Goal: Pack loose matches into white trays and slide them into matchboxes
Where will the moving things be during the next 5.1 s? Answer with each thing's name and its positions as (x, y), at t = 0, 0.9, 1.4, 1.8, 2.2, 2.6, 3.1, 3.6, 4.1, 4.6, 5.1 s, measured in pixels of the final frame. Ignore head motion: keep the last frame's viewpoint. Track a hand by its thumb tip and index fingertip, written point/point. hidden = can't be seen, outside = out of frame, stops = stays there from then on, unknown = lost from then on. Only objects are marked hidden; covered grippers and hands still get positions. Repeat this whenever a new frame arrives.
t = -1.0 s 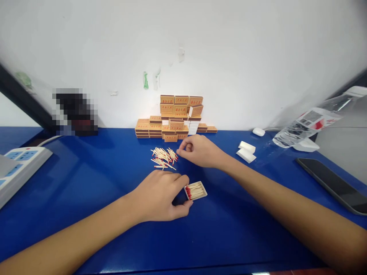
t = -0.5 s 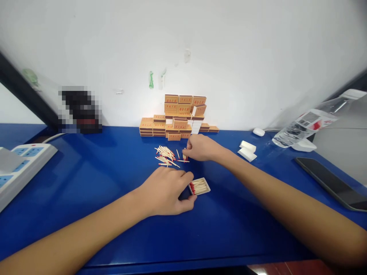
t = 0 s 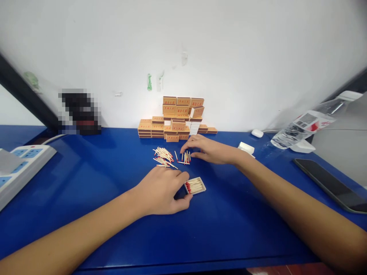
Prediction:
white matchbox tray: (196, 186) (193, 181) (192, 179) stops
bunch of red-tipped matches: (186, 157) (199, 162) (192, 177) (192, 177) (192, 177) hidden hidden hidden hidden hidden hidden
left hand: (188, 193)/(183, 186) (185, 187)/(183, 178) (185, 185)/(181, 177) stops
right hand: (192, 154)/(182, 154) (203, 161)/(205, 165) (200, 174)/(199, 183) (198, 175)/(198, 180) (198, 174)/(200, 177) (194, 173)/(195, 175) (193, 173)/(192, 176) (190, 179)/(189, 182) (195, 179)/(189, 186) (196, 176)/(188, 182) (201, 175)/(195, 179)

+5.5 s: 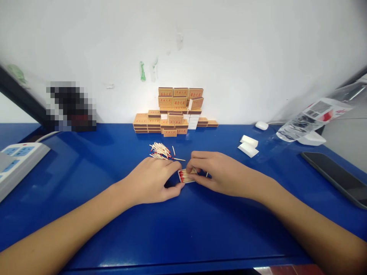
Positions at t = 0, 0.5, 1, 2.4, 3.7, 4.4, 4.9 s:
white matchbox tray: (188, 176) (189, 176) (188, 176) (189, 172) (198, 147) (199, 146) hidden
orange matchbox sleeve: (203, 120) (203, 120) (203, 120) (186, 152) (179, 147) (185, 146) (186, 146)
left hand: (180, 182)/(177, 175) (180, 182)/(178, 175) (181, 184)/(179, 175) (182, 163)/(181, 148) (173, 155)/(175, 140) (179, 153)/(180, 134) (181, 156)/(182, 138)
right hand: (191, 175)/(190, 178) (189, 173)/(193, 176) (187, 147)/(191, 152) (191, 151)/(196, 161) (201, 153)/(196, 142) (197, 155)/(193, 140) (188, 173)/(193, 128)

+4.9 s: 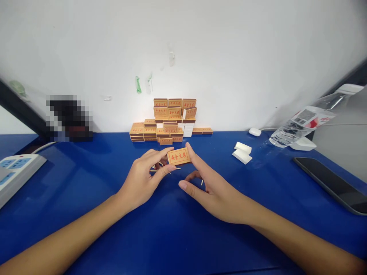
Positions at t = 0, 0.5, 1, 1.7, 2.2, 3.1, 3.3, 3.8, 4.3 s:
orange matchbox sleeve: (179, 157) (133, 121) (136, 121) stops
white matchbox tray: (242, 157) (242, 157) (242, 157) (241, 156) (178, 193) (176, 191) (176, 191) (176, 191) (180, 193)
red-tipped match: (202, 183) (202, 183) (202, 183) (202, 183) (195, 180) (182, 176) (180, 179) (174, 189) (172, 191)
left hand: (175, 167)/(175, 148) (133, 124)/(134, 121) (136, 124)/(131, 120) (143, 153)/(144, 151) (174, 206)/(172, 185) (180, 213)/(165, 199) (177, 208)/(166, 203) (177, 204)/(167, 192) (173, 198)/(169, 192)
right hand: (181, 184)/(185, 140) (196, 162)/(189, 145) (207, 151)/(203, 149) (239, 158)/(252, 160) (183, 200)/(183, 191) (189, 180)/(190, 182) (181, 187)/(185, 191) (185, 181)/(182, 183) (177, 193)/(181, 199)

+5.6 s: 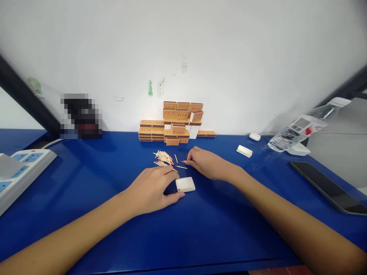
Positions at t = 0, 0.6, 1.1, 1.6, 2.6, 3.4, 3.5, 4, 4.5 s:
white matchbox tray: (185, 185) (184, 183) (184, 182) (185, 183) (185, 185) (189, 194) stops
small bunch of red-tipped matches: (185, 162) (189, 168) (184, 182) (184, 182) hidden hidden hidden hidden hidden
left hand: (182, 193)/(178, 181) (181, 190)/(177, 180) (180, 189)/(177, 180) (179, 190)/(177, 182) (180, 192)/(177, 182) (183, 204)/(178, 192) stops
right hand: (187, 161)/(189, 164) (190, 166)/(193, 171) (187, 165)/(188, 168) (184, 164)/(184, 166) (181, 157)/(179, 160) (173, 153)/(161, 157) (171, 154)/(160, 160) (185, 158)/(180, 161) (177, 152)/(166, 154)

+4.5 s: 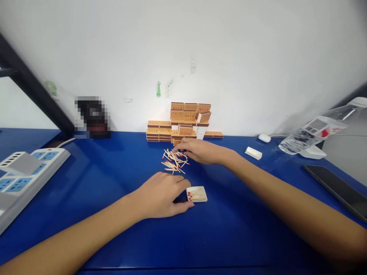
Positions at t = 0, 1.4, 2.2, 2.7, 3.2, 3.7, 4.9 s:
white matchbox tray: (197, 194) (197, 194) (196, 191) (196, 191) (194, 187) stops
small bunch of red-tipped matches: hidden (189, 159) (196, 164) (200, 166) (198, 178) (193, 186) (193, 187)
left hand: (191, 204)/(187, 192) (191, 202)/(189, 189) (190, 199)/(187, 188) (190, 199)/(187, 188) (188, 195)/(185, 184) (188, 195)/(181, 188) (190, 195)/(185, 186)
right hand: (185, 153)/(173, 154) (193, 160)/(194, 160) (200, 164)/(203, 166) (203, 166)/(208, 170) (204, 183)/(209, 183) (198, 188)/(200, 189) (199, 188)/(204, 193)

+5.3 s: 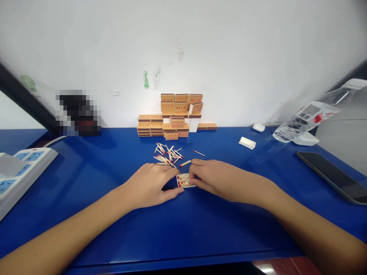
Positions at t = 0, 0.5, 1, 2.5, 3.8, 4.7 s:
left hand: (181, 188)/(176, 179) (181, 189)/(177, 178) (180, 189)/(175, 180) (181, 189)/(180, 177) (186, 196)/(178, 183) (181, 191)/(180, 182)
right hand: (191, 180)/(198, 187) (191, 179)/(197, 184) (187, 176)/(192, 179) (198, 156)/(202, 158) (190, 177)/(182, 178) (189, 163)/(191, 165)

